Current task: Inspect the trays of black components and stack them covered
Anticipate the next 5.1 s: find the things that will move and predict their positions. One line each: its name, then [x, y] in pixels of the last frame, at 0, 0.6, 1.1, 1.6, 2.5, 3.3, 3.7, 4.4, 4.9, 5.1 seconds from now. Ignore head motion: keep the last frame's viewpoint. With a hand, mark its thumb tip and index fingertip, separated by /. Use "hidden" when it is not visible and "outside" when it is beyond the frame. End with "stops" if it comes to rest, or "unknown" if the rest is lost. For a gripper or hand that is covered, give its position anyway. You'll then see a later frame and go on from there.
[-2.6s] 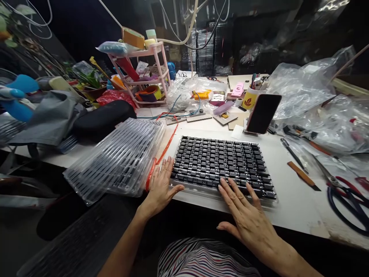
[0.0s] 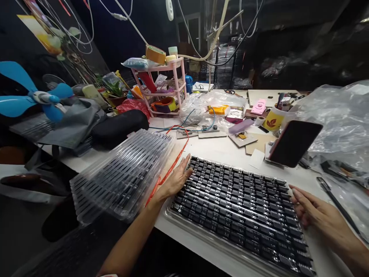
small black component: hidden hidden hidden hidden hidden hidden hidden [279, 190] [291, 195] [297, 196]
left hand: [192, 169]/[190, 155] [189, 162]/[190, 153] [176, 156]/[180, 151] [171, 155]/[177, 148] [170, 155]/[176, 147] [177, 155]/[181, 148] [189, 162]/[189, 156] [282, 203]/[278, 204] [291, 197]/[291, 198] [311, 207]/[292, 192]

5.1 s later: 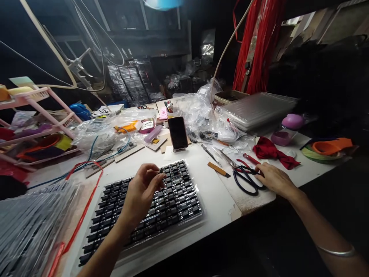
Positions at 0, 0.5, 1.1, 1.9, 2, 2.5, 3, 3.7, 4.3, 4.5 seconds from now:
red-handled pliers: [244, 167] [242, 168] [252, 158] [187, 174] stops
small black component: [161, 172] [155, 181] [168, 190] [186, 201] stops
left hand: [166, 174]/[161, 172] [155, 180]/[159, 179] [166, 191]/[170, 187] [184, 203]/[188, 198] [185, 203]/[188, 199] [185, 202]/[187, 199] stops
right hand: [257, 173]/[256, 172] [247, 168]/[244, 168] [255, 144]/[253, 152] [183, 150]/[174, 156] [184, 150]/[175, 156] [183, 150]/[177, 157] [182, 151]/[175, 157] [184, 149]/[177, 156] [185, 149]/[178, 156] [185, 149]/[181, 157]

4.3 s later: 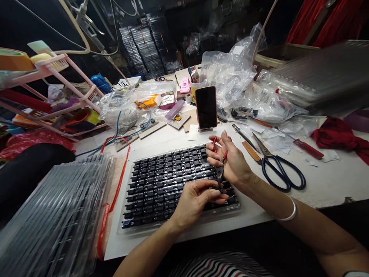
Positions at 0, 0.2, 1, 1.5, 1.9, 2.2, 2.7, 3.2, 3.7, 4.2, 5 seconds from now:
red-handled pliers: [220, 159] [222, 160] [234, 134] [236, 142] [237, 147] stops
small black component: [221, 189] [222, 189] [199, 164] [199, 151] hidden hidden hidden hidden hidden hidden hidden
left hand: [222, 190]/[221, 186] [222, 191]/[222, 187] [207, 167]/[203, 166] [200, 161]/[201, 154] [210, 175]/[205, 157] [165, 166]/[165, 152] [115, 202]/[119, 189] [119, 194]/[120, 179] [116, 206]/[111, 186] [131, 226]/[117, 198] [142, 235]/[119, 208]
right hand: [223, 129]/[212, 138] [226, 129]/[216, 139] [222, 137]/[223, 128] [225, 145]/[221, 138] [216, 160]/[211, 144] [221, 150]/[218, 138] [214, 157]/[213, 146] [217, 151]/[218, 142] [223, 151]/[222, 145] [230, 174]/[230, 163] [232, 187]/[233, 171]

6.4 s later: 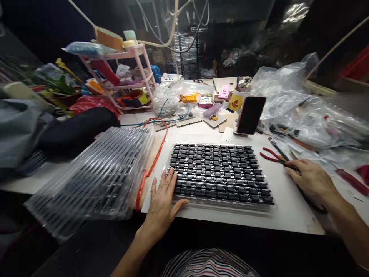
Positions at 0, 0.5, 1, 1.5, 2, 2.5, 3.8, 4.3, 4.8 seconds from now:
red-handled pliers: [274, 157] [274, 157] [274, 157] [276, 149] stops
orange-handled flat blade: [288, 168] [288, 168] [288, 168] [288, 168] [286, 165] [223, 148] [207, 151] [262, 154] [288, 184]
left hand: [186, 198]/[177, 173] [186, 197]/[179, 173] [195, 189]/[195, 173] [193, 186]/[195, 174] [195, 182]/[196, 173] [214, 187]/[207, 167] [214, 183]/[208, 168] [179, 184]/[174, 164] [181, 202]/[171, 174]
right hand: [285, 166]/[285, 166] [278, 162]/[277, 158] [305, 164]/[300, 166] [290, 157]/[293, 161] [280, 162]/[291, 171] [221, 148]/[218, 143] [202, 148]/[207, 149] [258, 147]/[259, 147] [297, 176]/[303, 176]

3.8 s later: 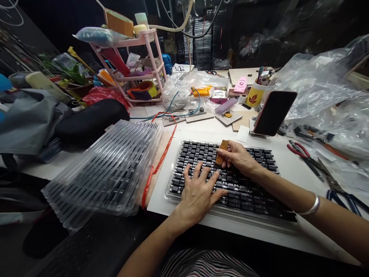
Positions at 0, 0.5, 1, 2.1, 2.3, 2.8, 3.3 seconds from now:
orange-handled flat blade: [221, 154] [300, 165] [322, 202] [327, 214] [333, 216] [341, 219] [342, 224]
left hand: [226, 190]/[220, 172] [188, 189]/[184, 165] [189, 206]/[179, 175] [224, 218]/[223, 190] [224, 217]/[223, 191] [208, 205]/[198, 175] [232, 189]/[223, 163]
right hand: [215, 150]/[220, 151] [293, 159]/[292, 157] [336, 196]/[344, 196] [328, 211]/[331, 205] [336, 215]/[336, 207] [343, 217]/[344, 210] [346, 221]/[340, 211]

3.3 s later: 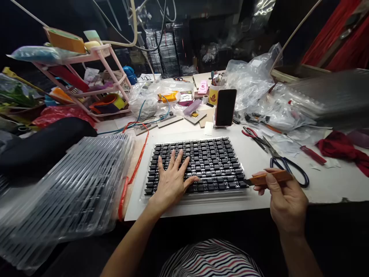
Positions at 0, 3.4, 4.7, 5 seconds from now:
clear tray of black components: [194, 167] [203, 173] [245, 207] [302, 259]
clear ribbed plastic lid: [75, 183] [204, 168] [233, 198] [282, 244]
orange-handled flat blade: [269, 178] [270, 155] stops
left hand: [198, 176]/[189, 157] [148, 165]/[151, 159] unknown

